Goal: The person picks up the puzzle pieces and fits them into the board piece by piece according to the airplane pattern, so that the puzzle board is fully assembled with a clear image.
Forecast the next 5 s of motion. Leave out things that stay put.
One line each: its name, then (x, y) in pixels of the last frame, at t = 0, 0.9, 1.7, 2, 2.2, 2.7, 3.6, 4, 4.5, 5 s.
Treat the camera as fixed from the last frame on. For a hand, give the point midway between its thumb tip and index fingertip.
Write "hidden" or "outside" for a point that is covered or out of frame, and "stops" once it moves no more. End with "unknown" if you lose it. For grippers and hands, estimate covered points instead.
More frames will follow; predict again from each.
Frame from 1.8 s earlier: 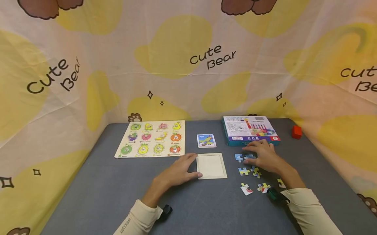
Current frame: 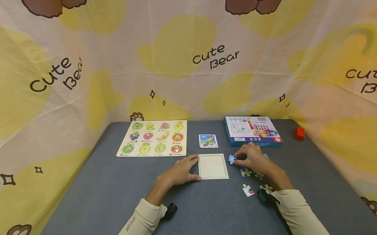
light blue corner puzzle piece: (232, 159) (206, 161) (203, 159) stops
right hand: (231, 161) (207, 163) (203, 160) (203, 159) (203, 159) (207, 158) (238, 158) (246, 158) (251, 160) (251, 161)

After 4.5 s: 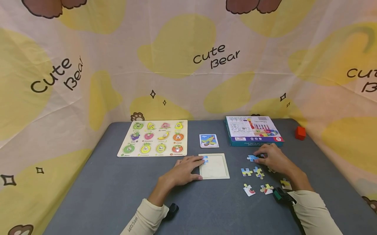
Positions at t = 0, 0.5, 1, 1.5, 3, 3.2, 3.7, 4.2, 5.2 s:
blue sky edge puzzle piece: (253, 158) (252, 158) (242, 159) (227, 159) (210, 159) (210, 159) (211, 158) stops
right hand: (252, 159) (252, 161) (242, 161) (226, 161) (211, 160) (210, 159) (211, 159) (211, 159) (245, 157)

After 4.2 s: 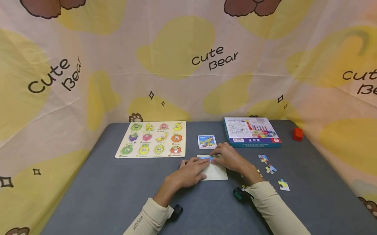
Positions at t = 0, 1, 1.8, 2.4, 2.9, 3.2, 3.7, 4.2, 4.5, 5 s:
blue, red and yellow corner puzzle piece: (263, 159) hidden (264, 159) (263, 158) (262, 158) (257, 157) (240, 160) (226, 160) (220, 160) (218, 160)
right hand: (209, 160) (243, 158) (263, 157) (262, 159) (260, 160) (255, 159) (239, 161) (225, 161) (220, 161) (217, 161)

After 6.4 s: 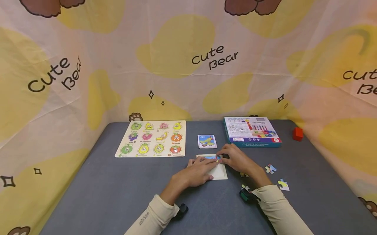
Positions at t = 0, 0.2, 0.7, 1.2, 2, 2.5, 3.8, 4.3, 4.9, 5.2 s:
blue and green edge puzzle piece: (243, 174) (243, 174) (243, 174) (243, 172) (244, 173) (243, 172) (218, 168) (206, 167) (203, 166) (203, 166)
left hand: (214, 170) (214, 169) (214, 170) (214, 170) (212, 168) (202, 169) stops
right hand: (216, 159) (216, 159) (226, 162) (239, 171) (243, 174) (243, 175) (217, 168) (207, 167) (203, 168) (203, 168)

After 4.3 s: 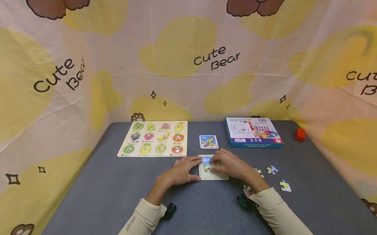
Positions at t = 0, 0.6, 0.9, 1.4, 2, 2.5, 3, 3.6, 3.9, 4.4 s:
right hand: (209, 168) (205, 168) (205, 168) (204, 168) (205, 169) (204, 168) (204, 168) (204, 167) (205, 167) (216, 166)

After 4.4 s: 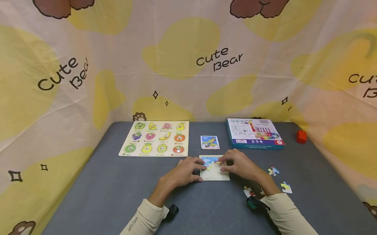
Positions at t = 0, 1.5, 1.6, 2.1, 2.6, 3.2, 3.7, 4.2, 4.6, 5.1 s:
yellow and blue center puzzle piece: hidden (259, 175) (259, 175) (258, 173) (239, 168) (220, 169) (214, 168) stops
right hand: (217, 167) (258, 177) (258, 178) (257, 177) (239, 171) (220, 169) (214, 169) stops

